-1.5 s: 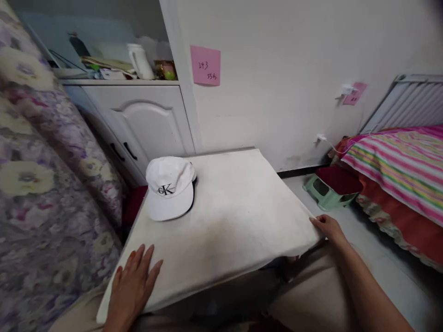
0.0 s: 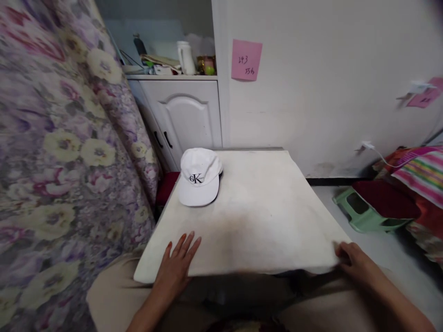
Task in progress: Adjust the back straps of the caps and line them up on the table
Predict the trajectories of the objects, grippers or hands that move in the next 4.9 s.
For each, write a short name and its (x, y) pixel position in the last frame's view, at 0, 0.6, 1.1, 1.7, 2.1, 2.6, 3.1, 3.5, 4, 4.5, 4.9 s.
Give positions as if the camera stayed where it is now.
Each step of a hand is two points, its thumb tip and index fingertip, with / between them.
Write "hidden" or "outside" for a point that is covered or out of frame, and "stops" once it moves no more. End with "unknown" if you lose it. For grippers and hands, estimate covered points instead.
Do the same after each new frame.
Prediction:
left hand: (184, 271)/(200, 240) (244, 250)/(241, 226) (242, 247)/(241, 226) (241, 245)/(241, 227) (240, 245)/(240, 228) (240, 244)/(240, 228) (240, 245)/(240, 228) (239, 245)/(240, 229) (223, 180)/(237, 201) (222, 166)/(232, 192) (223, 165)/(231, 191)
right hand: (344, 265)/(339, 259) (263, 234)/(261, 231) (263, 236)/(261, 235) (264, 236)/(261, 235) (263, 235)/(262, 235) (264, 235)/(262, 235) (263, 235)/(261, 235) (263, 235)/(261, 235) (278, 180)/(264, 203) (282, 165)/(267, 192) (283, 164)/(267, 190)

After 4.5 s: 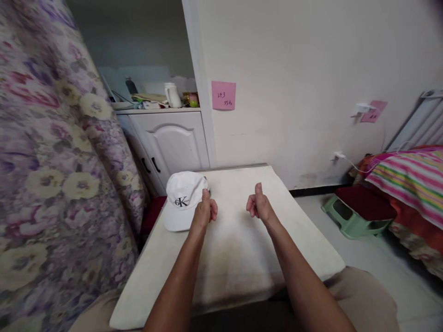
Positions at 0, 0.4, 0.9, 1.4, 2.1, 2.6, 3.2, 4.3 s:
white CK logo cap: (185, 199) (185, 199) (185, 199) (185, 199) (185, 199) (185, 199) (186, 197) (231, 198)
left hand: (205, 189)/(216, 213) (206, 188)/(216, 212) (222, 210)/(222, 224) (190, 237)/(188, 235) (187, 239)/(185, 235) (188, 240)/(185, 233) (182, 230)/(179, 226) (229, 229)/(223, 215)
right hand: (258, 184)/(248, 210) (259, 183)/(249, 208) (246, 201)/(244, 218) (242, 247)/(243, 254) (243, 248)/(243, 254) (243, 248)/(244, 254) (243, 248)/(243, 254) (260, 228)/(251, 225)

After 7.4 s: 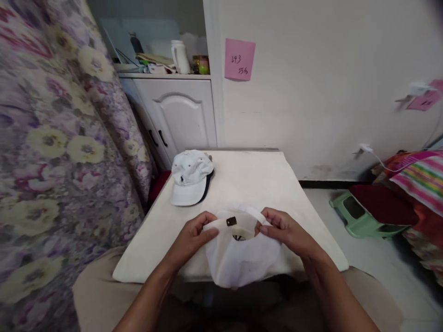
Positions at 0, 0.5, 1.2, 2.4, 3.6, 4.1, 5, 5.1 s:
white CK logo cap: (242, 251) (247, 250) (261, 250) (262, 253) stops
left hand: (218, 230)/(217, 228) (224, 224)/(222, 226) (245, 225)/(241, 228) (243, 224)/(240, 226) (240, 227)/(238, 234) (244, 229)/(243, 237) (248, 230)/(247, 238) (248, 230)/(247, 239)
right hand: (260, 229)/(258, 230) (261, 221)/(259, 222) (267, 216)/(271, 217) (273, 220)/(271, 221) (277, 228)/(283, 233) (263, 227)/(266, 233) stops

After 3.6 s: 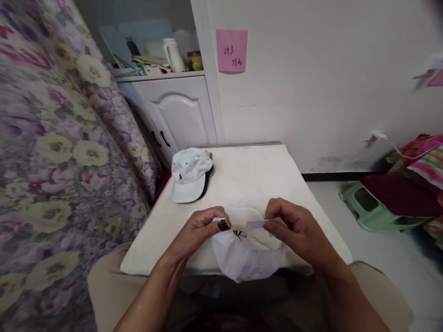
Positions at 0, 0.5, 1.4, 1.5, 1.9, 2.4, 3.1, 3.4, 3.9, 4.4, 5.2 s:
left hand: (227, 223)/(227, 230) (231, 225)/(232, 233) (235, 226)/(236, 234) stops
right hand: (262, 223)/(270, 229) (249, 222)/(253, 229) (248, 223)/(251, 229) (248, 223)/(252, 229) (246, 224)/(250, 230) (245, 224)/(250, 231) (244, 225)/(249, 230) (244, 225)/(248, 230) (246, 228)/(249, 232) (242, 225)/(247, 230) (244, 224)/(245, 229)

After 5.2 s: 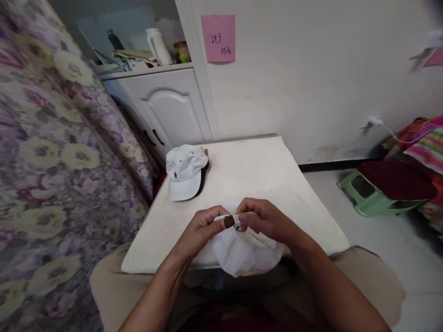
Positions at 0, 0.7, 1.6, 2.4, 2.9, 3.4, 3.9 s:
left hand: (231, 221)/(229, 227) (233, 224)/(228, 231) (228, 220)/(233, 228) (234, 231)/(228, 235) (236, 231)/(229, 236) stops
right hand: (237, 219)/(239, 224) (241, 224)/(247, 233) (241, 222)/(248, 229) (240, 223)/(247, 234) (242, 228)/(252, 236) (238, 230)/(243, 233) (237, 231)/(240, 232)

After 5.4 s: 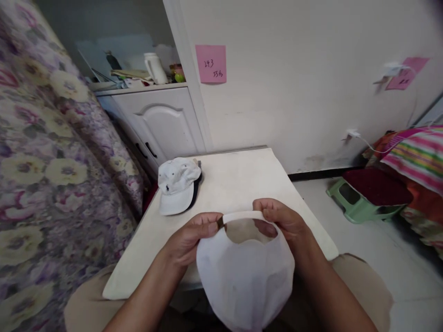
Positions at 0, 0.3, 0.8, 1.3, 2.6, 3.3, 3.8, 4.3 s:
white CK logo cap: (245, 269) (241, 255) (244, 243) (241, 228) (236, 223) (237, 223) (237, 224) (238, 227)
left hand: (219, 229)/(225, 232) (216, 216)/(226, 211) (223, 202)/(226, 201) (214, 194)/(229, 194) (212, 198)/(223, 194) (212, 198)/(220, 198) (211, 199)/(222, 197) (214, 197)/(230, 195)
right hand: (264, 214)/(264, 222) (265, 205)/(264, 215) (257, 191)/(256, 195) (258, 190)/(253, 194) (260, 192)/(242, 195) (261, 193)/(243, 196) (261, 192)/(242, 195) (254, 194)/(244, 198)

